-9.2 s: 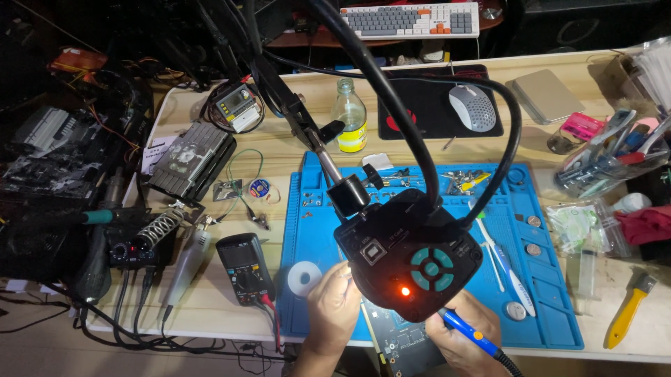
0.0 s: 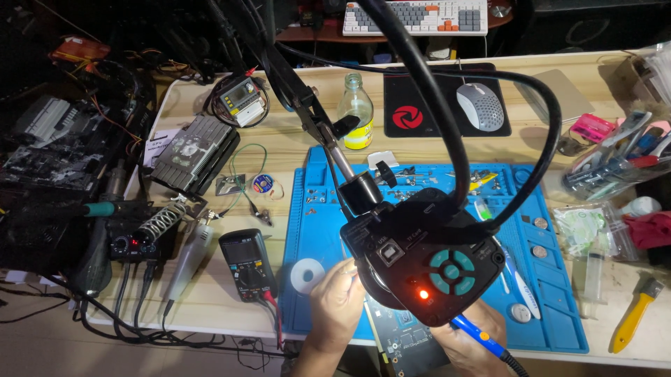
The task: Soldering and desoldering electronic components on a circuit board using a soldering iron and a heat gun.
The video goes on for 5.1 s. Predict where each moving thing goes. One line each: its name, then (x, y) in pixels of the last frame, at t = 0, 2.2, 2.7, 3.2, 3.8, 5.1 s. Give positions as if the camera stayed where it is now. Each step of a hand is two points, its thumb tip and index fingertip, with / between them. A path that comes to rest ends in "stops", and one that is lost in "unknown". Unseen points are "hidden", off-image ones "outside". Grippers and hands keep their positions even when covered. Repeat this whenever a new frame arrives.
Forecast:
left hand: (362, 270)/(366, 265) (359, 269)/(365, 264) (362, 269)/(365, 262) (359, 273)/(361, 267) (359, 275)/(358, 276) (370, 273)/(362, 280)

